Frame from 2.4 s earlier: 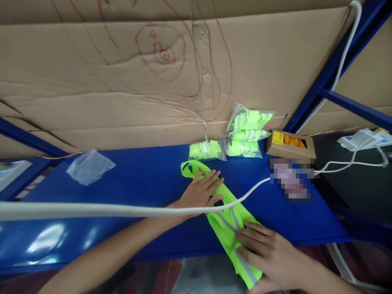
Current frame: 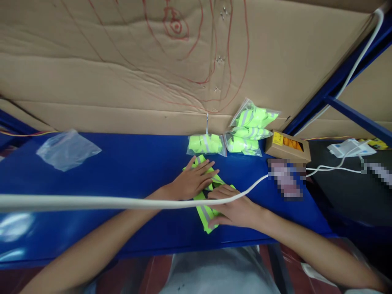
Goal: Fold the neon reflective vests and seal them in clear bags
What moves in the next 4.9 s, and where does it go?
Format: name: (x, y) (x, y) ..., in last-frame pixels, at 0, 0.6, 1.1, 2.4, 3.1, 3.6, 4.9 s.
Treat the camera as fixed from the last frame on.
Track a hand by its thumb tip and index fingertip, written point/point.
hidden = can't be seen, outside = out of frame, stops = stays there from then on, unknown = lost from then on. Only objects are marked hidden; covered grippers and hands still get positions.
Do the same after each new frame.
neon reflective vest: (206, 198) (209, 213) (210, 212) (215, 201) (218, 200) (223, 199) (224, 199)
left hand: (209, 182)/(219, 171) (210, 191)/(222, 181) (208, 187)/(219, 177) (202, 232)/(210, 226) (201, 229)/(212, 228) (208, 230)/(211, 228) (220, 222)/(211, 215)
right hand: (208, 229)/(206, 205) (211, 249)/(215, 228) (209, 232)/(206, 209) (214, 241)/(209, 207) (214, 236)/(210, 205) (225, 232)/(217, 205) (220, 228)/(211, 201)

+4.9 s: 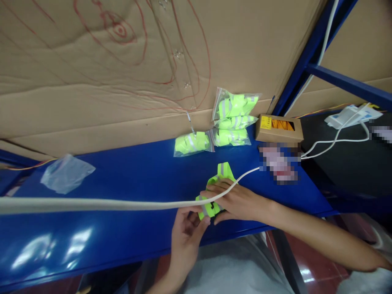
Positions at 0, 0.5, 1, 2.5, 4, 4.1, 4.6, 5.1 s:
neon reflective vest: (214, 194) (216, 190) (214, 201) (212, 206) (195, 132) (196, 138) (190, 174) (212, 162)
clear zip bag: (66, 174) (66, 174) (66, 174) (66, 174) (66, 174) (66, 174) (66, 174) (132, 169)
left hand: (210, 217)/(200, 212) (202, 224)/(208, 220) (200, 206)/(210, 197) (219, 223)/(212, 202) (194, 143)/(190, 131) (196, 143)/(190, 130) (169, 150)/(172, 140) (132, 181)/(133, 184)
right hand: (214, 222)/(202, 198) (214, 215)/(204, 196) (215, 220)/(206, 211) (193, 183)/(197, 188) (191, 143)/(186, 129) (189, 146)/(188, 132) (193, 175)/(194, 163) (212, 163)/(214, 154)

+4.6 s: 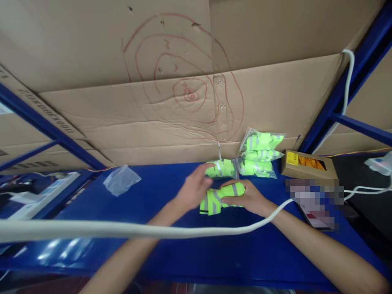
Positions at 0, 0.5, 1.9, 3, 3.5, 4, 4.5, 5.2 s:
neon reflective vest: (220, 198) (239, 190) (237, 199) (239, 211) (237, 208) (227, 218) (221, 222) (219, 225)
clear zip bag: (121, 180) (167, 184) (196, 211) (217, 244) (216, 235) (218, 227) (220, 225) (219, 224)
left hand: (205, 173)/(207, 165) (168, 195)/(166, 198) (223, 220)/(221, 201) (240, 236)/(233, 195) (241, 223)/(230, 183) (237, 210)/(232, 180) (222, 193)/(219, 185) (220, 193)/(218, 191)
right hand: (224, 199)/(223, 188) (240, 191)/(240, 183) (237, 197)/(238, 194) (231, 214)/(237, 216) (240, 210)/(237, 208) (240, 210)/(234, 220) (237, 203)/(238, 200) (240, 209)/(246, 211)

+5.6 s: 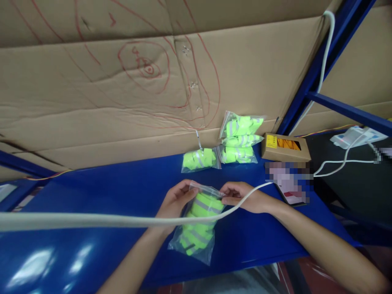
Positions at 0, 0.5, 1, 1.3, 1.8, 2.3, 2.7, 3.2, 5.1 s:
neon reflective vest: (199, 224) (199, 231) (204, 240) (206, 240) (207, 236) (208, 241) (212, 240) (208, 215) hidden
clear zip bag: (198, 224) (197, 231) (203, 240) (205, 240) (206, 236) (207, 243) (211, 242) (207, 212) hidden
left hand: (201, 189)/(200, 189) (210, 197)/(211, 198) (216, 205)/(213, 202) (218, 205)/(212, 199) (212, 196)/(206, 204) (216, 202)/(212, 206) (212, 197)/(215, 205) (208, 193)/(204, 180) unknown
right hand: (220, 203)/(221, 198) (218, 209)/(222, 206) (216, 210)/(216, 207) (215, 209)/(216, 208) (215, 204)/(217, 203) (213, 206)/(219, 206) (213, 205)/(220, 206) (221, 186)/(221, 190) (216, 213)/(207, 197)

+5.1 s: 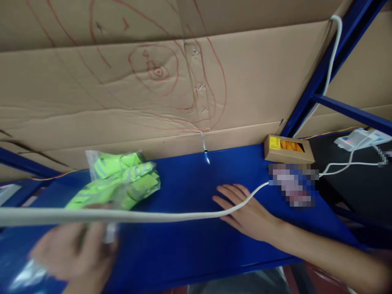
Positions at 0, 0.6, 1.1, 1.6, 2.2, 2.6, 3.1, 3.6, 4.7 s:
neon reflective vest: hidden (135, 200) (127, 201) (126, 202) (207, 215) (211, 202) (188, 211) (191, 216) (200, 202)
clear zip bag: hidden (139, 201) (130, 203) (129, 203) (207, 211) (213, 196) (192, 212) (195, 217) (202, 202)
right hand: (223, 214)/(213, 198) (296, 202)/(304, 184) (293, 202)/(299, 186) (303, 201)/(302, 186) (223, 200)/(220, 201) (220, 196)/(222, 200) (216, 203)/(217, 204) (214, 212)/(216, 209) (233, 179)/(233, 170)

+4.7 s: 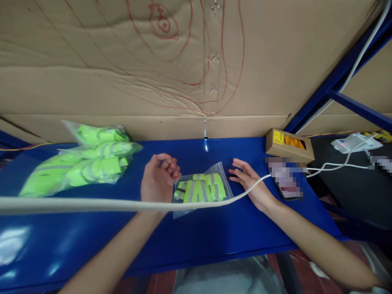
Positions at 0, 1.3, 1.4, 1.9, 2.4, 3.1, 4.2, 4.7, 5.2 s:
neon reflective vest: (201, 189) (196, 195) (194, 193) (192, 194) (197, 194) (201, 186) (213, 180) (239, 152) (212, 151)
clear zip bag: (202, 190) (199, 195) (196, 193) (195, 195) (199, 195) (198, 185) (211, 180) (154, 141) (182, 145)
left hand: (160, 153)/(168, 160) (227, 216)/(224, 201) (224, 211)/(222, 197) (223, 205)/(217, 199) (217, 199)/(215, 200) (206, 178)/(203, 182) (199, 174)/(196, 165) (132, 143)/(122, 138) (159, 146)/(154, 145)
right hand: (235, 169)/(234, 161) (221, 187)/(222, 185) (219, 188)/(222, 191) (217, 197)/(221, 198) (218, 199)/(223, 201) (219, 195)/(222, 196) (224, 185)/(226, 173) (248, 156)/(247, 159) (234, 173)/(236, 152)

